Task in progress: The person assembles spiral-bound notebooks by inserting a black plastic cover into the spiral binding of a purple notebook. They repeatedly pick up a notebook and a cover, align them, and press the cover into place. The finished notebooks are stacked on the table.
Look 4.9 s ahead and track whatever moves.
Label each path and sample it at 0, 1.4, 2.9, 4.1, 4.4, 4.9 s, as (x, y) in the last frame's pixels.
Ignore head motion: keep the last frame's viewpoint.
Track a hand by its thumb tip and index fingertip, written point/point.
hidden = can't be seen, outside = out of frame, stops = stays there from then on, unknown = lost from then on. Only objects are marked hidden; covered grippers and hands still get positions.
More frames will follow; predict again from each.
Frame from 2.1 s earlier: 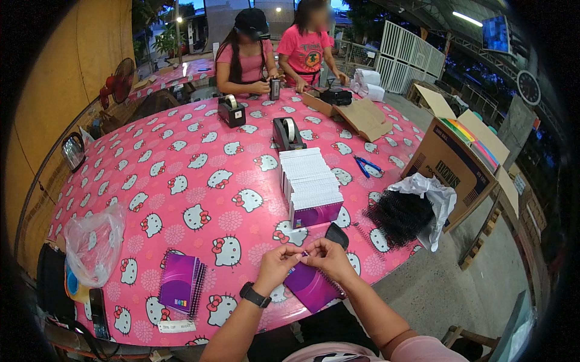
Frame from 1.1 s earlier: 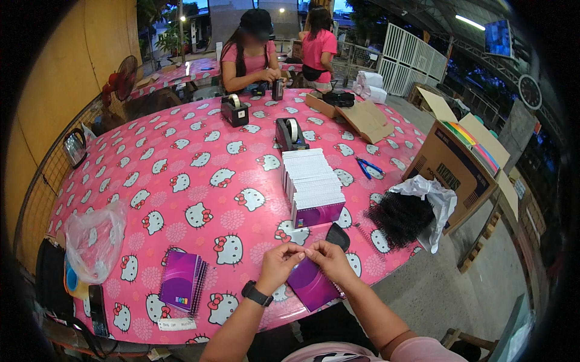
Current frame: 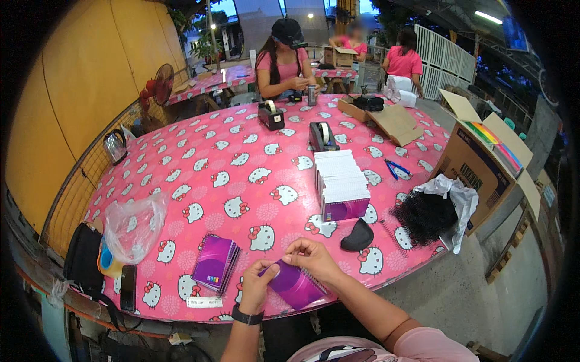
purple spiral notebook: (295, 283) (227, 273) (392, 279) (211, 233) (215, 228) (215, 228)
stack of purple spiral notebooks: (216, 263) (231, 279) (397, 271) (213, 238) (217, 233) (217, 233)
black curved pad: (358, 237) (358, 237) (358, 237) (358, 237) (384, 176) (376, 185)
left hand: (275, 266)/(275, 264) (232, 267)/(223, 254) (379, 284)/(392, 264) (244, 210)/(230, 200) (294, 209)/(292, 203) (292, 213)/(289, 204)
right hand: (285, 258)/(286, 253) (243, 273)/(249, 253) (383, 280)/(411, 270) (353, 253)/(363, 244) (382, 183)/(391, 180) (352, 208)/(352, 199)

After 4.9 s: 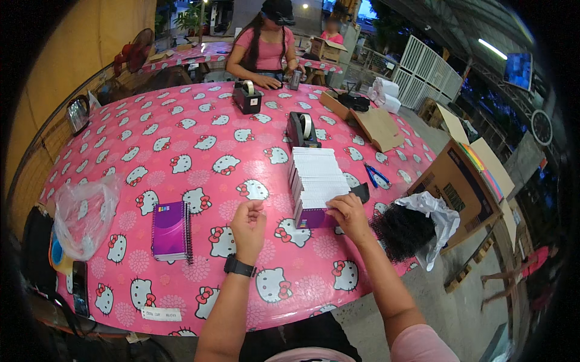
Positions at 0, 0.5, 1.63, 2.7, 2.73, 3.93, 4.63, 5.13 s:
black curved pad: (360, 193) (360, 193) (360, 193) (354, 191) (353, 190) (342, 267) (333, 255) (327, 254)
purple spiral notebook: (317, 217) (315, 231) (300, 250) (298, 250) (297, 249) (309, 269) stops
black spiral coil: hidden hidden (344, 255) (342, 268) (342, 267) (334, 281) (314, 267) (312, 266)
left hand: (262, 214)/(260, 203) (320, 244)/(330, 226) (313, 254)/(315, 250) (327, 266)/(327, 254) (326, 265)/(326, 254) (316, 276)/(322, 248) (305, 268)/(290, 247) (304, 268)/(291, 250)
right hand: (329, 214)/(330, 204) (326, 234)/(325, 226) (339, 256)/(337, 247) (345, 195)/(357, 184) (345, 195)/(357, 183) (341, 274)/(332, 265) (331, 266)/(323, 256) (328, 262)/(318, 253)

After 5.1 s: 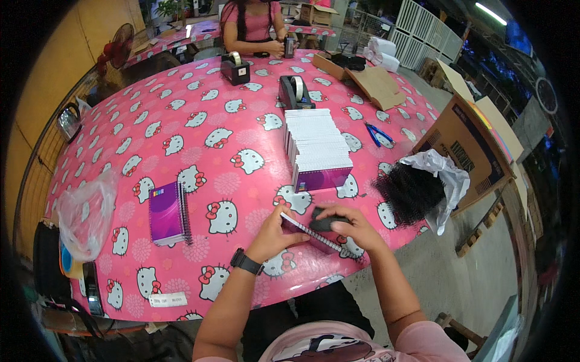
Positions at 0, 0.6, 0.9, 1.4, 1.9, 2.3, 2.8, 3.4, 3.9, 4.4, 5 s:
black curved pad: (328, 221) (316, 220) (344, 214) (347, 211) stops
purple spiral notebook: (309, 234) (312, 235) (313, 239) (313, 252) (316, 250) (316, 252) (317, 257) (170, 201) (165, 213) (169, 208) (164, 213)
black spiral coil: (314, 234) (317, 234) (320, 226) (327, 238) (330, 238) (292, 227) (238, 210) (177, 189) (185, 208) stops
left hand: (307, 237)/(291, 218) (310, 236)/(295, 216) (309, 227)/(299, 212) (301, 223)/(303, 216) (304, 223)/(305, 217) (305, 223)/(307, 217) (304, 224)/(302, 218) (154, 216)/(144, 204) (166, 224)/(147, 216) (189, 223)/(161, 191) (214, 172)/(194, 131)
right hand: (329, 230)/(320, 220) (321, 225)/(314, 215) (344, 223)/(348, 206) (310, 224)/(312, 213) (308, 223)/(313, 215) (307, 220)/(315, 219) (313, 222)/(317, 219) (355, 217)/(355, 208) (352, 230)/(350, 227) (350, 232)/(348, 230) (348, 234)/(348, 228)

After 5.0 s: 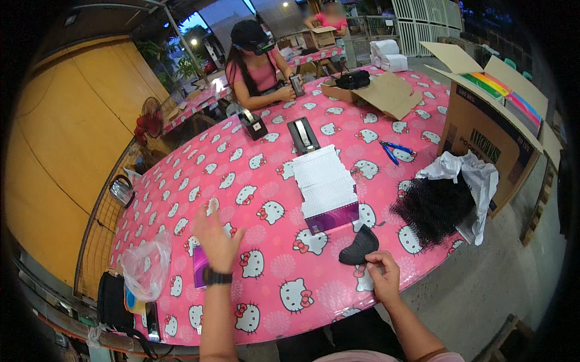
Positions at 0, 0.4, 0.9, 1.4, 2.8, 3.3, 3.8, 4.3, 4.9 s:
purple spiral notebook: hidden (330, 217) (337, 216) (316, 247) (294, 262) (291, 261) (290, 261) (291, 263) (292, 268)
black spiral coil: hidden hidden hidden hidden hidden hidden (393, 212) (335, 255) (332, 269)
left hand: (240, 227)/(214, 199) (273, 153)/(277, 134) (336, 212)/(335, 203) (313, 246)/(311, 239) (300, 262)/(306, 253) (298, 260)/(306, 252) (299, 260)/(303, 251) (303, 262)/(306, 255) (321, 274)/(316, 261)
right hand: (370, 266)/(369, 260) (369, 264)/(367, 259) (368, 262)/(365, 259) (357, 269)/(356, 261) (405, 229)/(411, 219) (417, 216)/(416, 204) (394, 210)/(393, 198) (330, 260)/(325, 252) (325, 265)/(320, 250)

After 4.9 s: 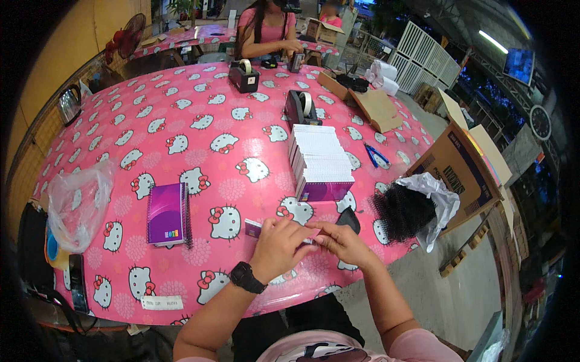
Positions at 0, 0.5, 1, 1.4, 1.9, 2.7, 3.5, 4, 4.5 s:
black curved pad: (348, 221) (341, 230) (340, 225) (323, 233) (319, 236) (316, 232) (309, 229) (338, 232) (346, 223)
purple spiral notebook: (279, 236) (277, 235) (280, 238) (289, 242) (293, 241) (294, 239) (300, 246) (312, 258) (307, 256)
black spiral coil: (322, 244) (327, 248) (319, 260) (337, 253) (311, 248) (306, 242) (307, 248) (318, 248) (309, 235)
left hand: (311, 248)/(311, 233) (309, 250)/(309, 240) (306, 247)/(299, 235) (302, 252)/(294, 241) (304, 252)/(300, 229) (290, 242)/(279, 216) (296, 247)/(283, 230) (302, 246)/(299, 231) (297, 231)/(297, 226)
right hand: (316, 238)/(310, 222) (334, 239)/(341, 211) (335, 244)/(333, 216) (330, 242)/(313, 233) (324, 239)/(312, 233) (321, 234)/(308, 227) (311, 235)/(304, 224) (334, 235)/(339, 216) (303, 232)/(302, 222)

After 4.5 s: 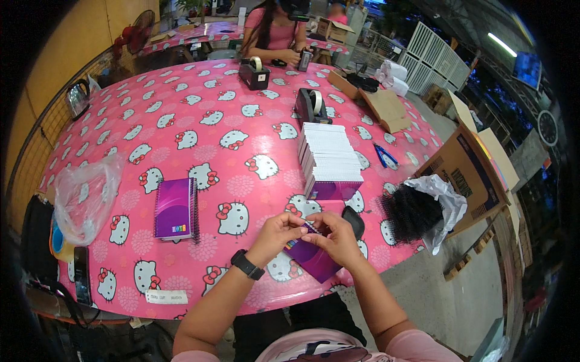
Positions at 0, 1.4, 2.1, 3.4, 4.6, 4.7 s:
purple spiral notebook: (314, 253) (307, 255) (174, 198) stops
purple spiral notebook: hidden (338, 191) (338, 191) (293, 233) (299, 230) (300, 230)
black spiral coil: (317, 233) hidden hidden (193, 202) stops
left hand: (305, 229)/(306, 223) (293, 230)/(291, 222) (186, 176)/(184, 166) (270, 233)/(267, 219) (300, 232)/(313, 226) (300, 232)/(312, 227)
right hand: (311, 229)/(311, 219) (320, 235)/(327, 216) (344, 247)/(344, 236) (305, 224)/(305, 224) (392, 216)/(395, 201) (391, 216)/(395, 199)

